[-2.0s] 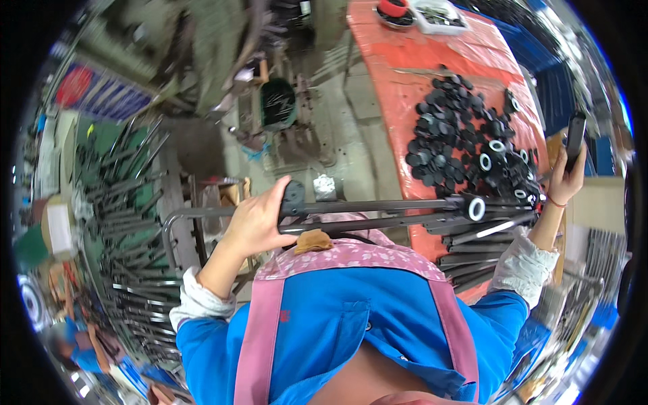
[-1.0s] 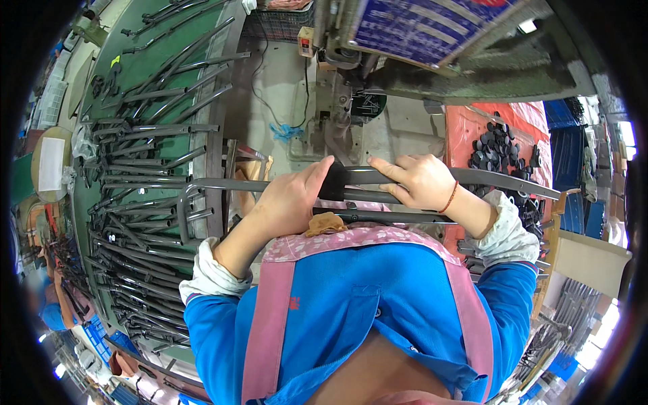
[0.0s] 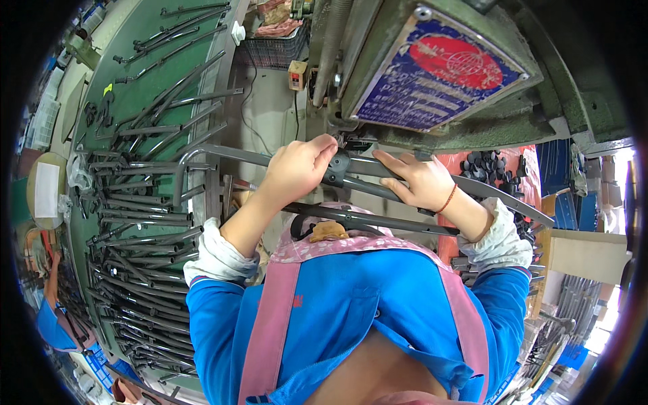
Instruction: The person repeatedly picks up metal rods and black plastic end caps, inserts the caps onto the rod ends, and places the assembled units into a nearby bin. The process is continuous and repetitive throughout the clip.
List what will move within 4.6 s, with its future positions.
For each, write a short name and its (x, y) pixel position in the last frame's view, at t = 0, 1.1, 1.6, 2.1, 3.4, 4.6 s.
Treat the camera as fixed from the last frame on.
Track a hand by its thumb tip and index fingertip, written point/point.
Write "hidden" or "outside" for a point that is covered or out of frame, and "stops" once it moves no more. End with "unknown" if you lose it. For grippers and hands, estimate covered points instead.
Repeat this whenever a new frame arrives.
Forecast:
folding metal tube frame with white-ringed hinge: (359, 188) (359, 172) (359, 173) (382, 178) (415, 210) (420, 215)
curved flat black bar: (458, 183) (447, 193) (453, 196) (479, 206) (473, 183) (474, 183)
left hand: (333, 148)/(330, 148) (329, 169)/(327, 129) (300, 175)/(318, 140) (297, 175)/(316, 134) (358, 242)/(357, 212) (383, 217)/(376, 209)
right hand: (386, 184)/(379, 154) (390, 193)/(383, 148) (390, 192)/(381, 148) (390, 193)/(381, 147) (475, 131)/(473, 133) (396, 200)/(397, 194)

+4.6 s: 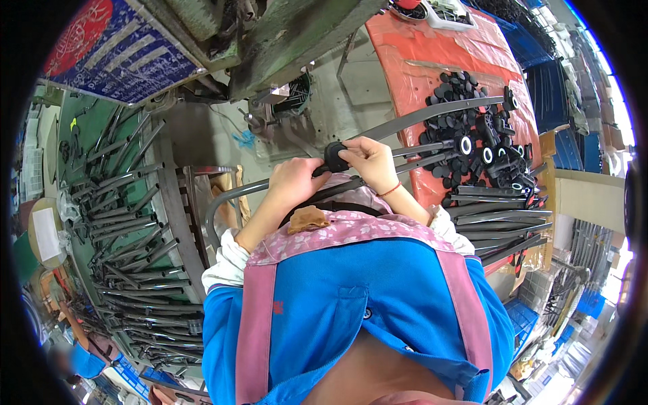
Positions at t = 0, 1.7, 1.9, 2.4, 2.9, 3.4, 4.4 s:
folding metal tube frame with white-ringed hinge: (356, 167) (378, 138) (379, 136) (470, 64) (446, 51) (457, 51) (457, 51)
curved flat black bar: (420, 115) (455, 98) (465, 93) (532, 54) (485, 42) stops
round black plastic cap: (335, 156) (333, 140) (329, 137) (413, 59) (416, 45) hidden hidden
left hand: (329, 176)/(322, 168) (326, 146)/(310, 165) (320, 143)/(306, 163) (356, 115)/(345, 86) (328, 161)/(318, 145) (296, 174)/(290, 153) (179, 203)/(178, 194)
right hand: (342, 154)/(343, 147) (332, 156)/(337, 140) (381, 159)/(358, 120) (447, 83)/(435, 54) (445, 71)/(440, 48) (312, 47)/(314, 43) (285, 45)/(288, 46)

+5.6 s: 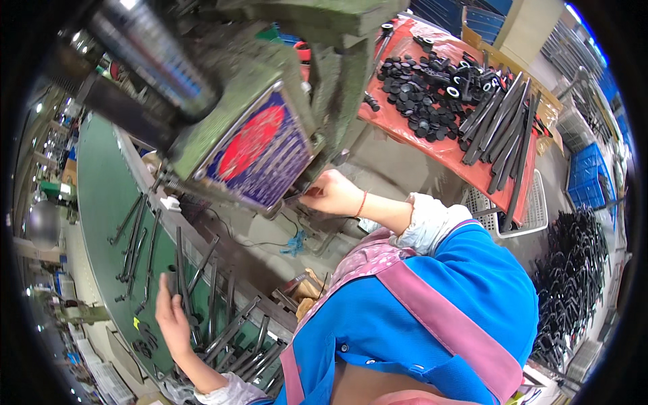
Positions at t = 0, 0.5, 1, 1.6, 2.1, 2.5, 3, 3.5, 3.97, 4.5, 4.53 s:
bent metal tube with black bracket: (180, 319) (258, 305) (303, 297) (303, 297) (283, 293) (283, 302) (257, 280) (252, 274) (256, 276) (237, 297) (237, 297)
black plastic hinge joint with white ring: hidden hidden hidden (438, 84) (368, 187) (351, 205) (327, 191) (327, 193) (328, 194) (330, 180) (330, 180)
left hand: (173, 297)/(163, 276) (293, 281)/(289, 262) (343, 264)/(339, 255) (331, 254)/(324, 243) (318, 245)/(307, 235) (323, 252)/(311, 246) (302, 224)/(291, 223) (297, 222)/(291, 221) (302, 222)/(294, 225) (282, 248)/(270, 241) (282, 248)/(270, 241)
right hand: (306, 201)/(309, 197) (341, 191)/(341, 184) (424, 87)/(423, 73) (444, 91)/(432, 72) (367, 191)/(354, 177) (347, 209)/(338, 201) (321, 184)/(316, 182) (319, 182)/(313, 182) (318, 182)/(315, 181) (343, 169)/(326, 162) (344, 168)/(326, 161)

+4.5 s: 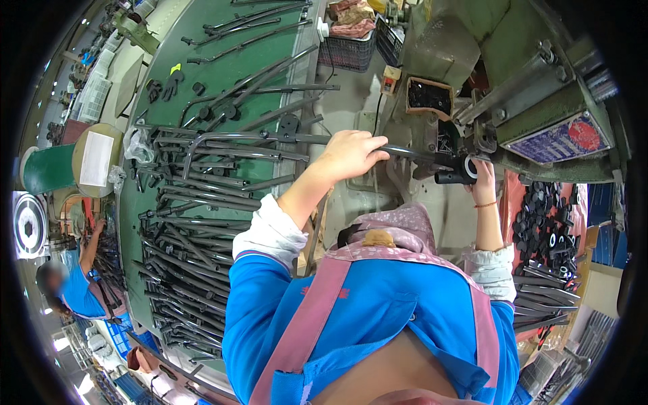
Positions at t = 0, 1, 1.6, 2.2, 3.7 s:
bent metal tube with black bracket: (316, 140) (313, 162) (320, 214) (318, 204) (288, 191)
black plastic hinge joint with white ring: (461, 169) (469, 177) (455, 192) (452, 195) (418, 219)
left hand: (384, 157)/(382, 142) (384, 178)/(379, 157) (382, 215)/(372, 198) (375, 211)/(367, 195) (232, 235)/(238, 223)
right hand: (467, 174)/(466, 156) (482, 147)/(485, 133) (422, 99)/(427, 97) (448, 118)/(449, 116) (418, 219)/(417, 209)

